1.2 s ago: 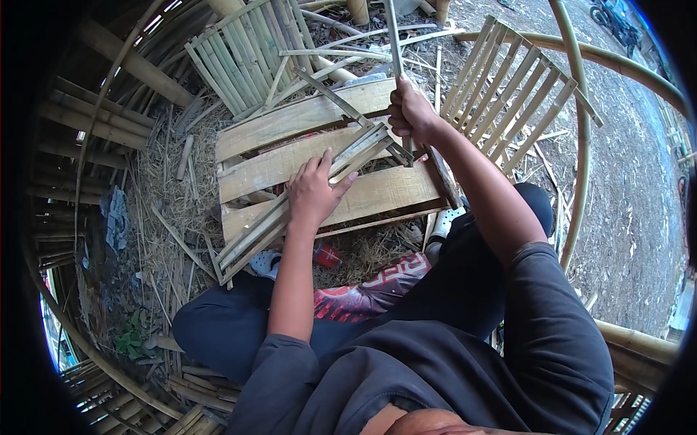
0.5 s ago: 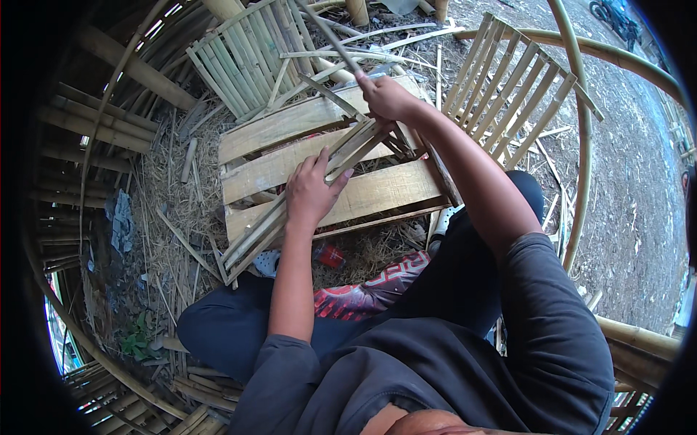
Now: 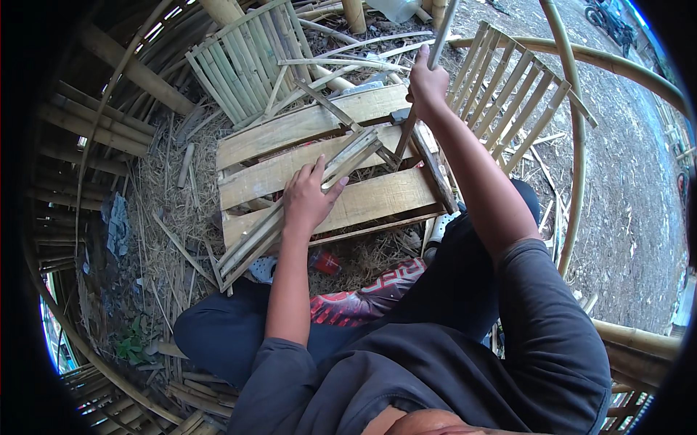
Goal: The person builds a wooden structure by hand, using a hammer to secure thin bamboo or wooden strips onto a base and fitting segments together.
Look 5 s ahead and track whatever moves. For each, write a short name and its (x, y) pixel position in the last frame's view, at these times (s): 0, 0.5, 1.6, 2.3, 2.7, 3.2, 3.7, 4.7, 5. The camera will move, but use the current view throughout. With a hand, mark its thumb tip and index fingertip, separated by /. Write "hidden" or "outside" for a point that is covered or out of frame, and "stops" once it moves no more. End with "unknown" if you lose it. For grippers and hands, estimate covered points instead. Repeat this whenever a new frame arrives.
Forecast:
long thin bamboo strip: (433, 60) (283, 127) (454, 99) (434, 104) (382, 88) (318, 76) (274, 87) (281, 188) (297, 205)
left hand: (347, 181)/(320, 158) (347, 183)/(323, 163) (338, 184)/(312, 159) (332, 179)/(308, 160) (332, 178)/(308, 159) (338, 177)/(318, 151) (334, 130)/(310, 110) (338, 177)/(309, 178) (340, 188)/(317, 183)
right hand: (421, 48)/(408, 73) (285, 137)/(310, 137) (455, 85)/(432, 98) (363, 180)/(383, 178) (371, 168)/(380, 148) (386, 165)/(379, 147) (383, 156)/(373, 128) (366, 162)/(364, 177) (365, 178)/(367, 174)

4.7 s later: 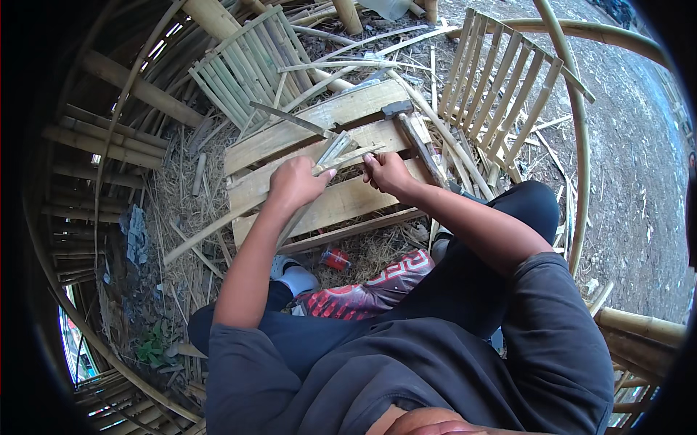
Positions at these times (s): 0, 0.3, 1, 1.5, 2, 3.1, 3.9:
long thin bamboo strip: (281, 189) (298, 204) (331, 209) (325, 210) (304, 182) (264, 212) (220, 208)
partly built bamboo slat panel with crosspieces: (298, 202) (298, 202) (298, 202) (291, 196) (283, 170) (196, 255) (161, 293)
left hand: (333, 175)/(306, 178) (336, 185)/(315, 182) (348, 192)/(335, 188) (315, 193)/(294, 158) (303, 177)/(269, 150) (208, 189)/(156, 180) (153, 229)/(135, 225)
right hand: (362, 159)/(361, 173) (362, 173)/(364, 170) (347, 154)/(346, 157) (342, 153)/(338, 157) (304, 150)/(308, 136) (258, 213)/(242, 186) (187, 219)/(217, 208)

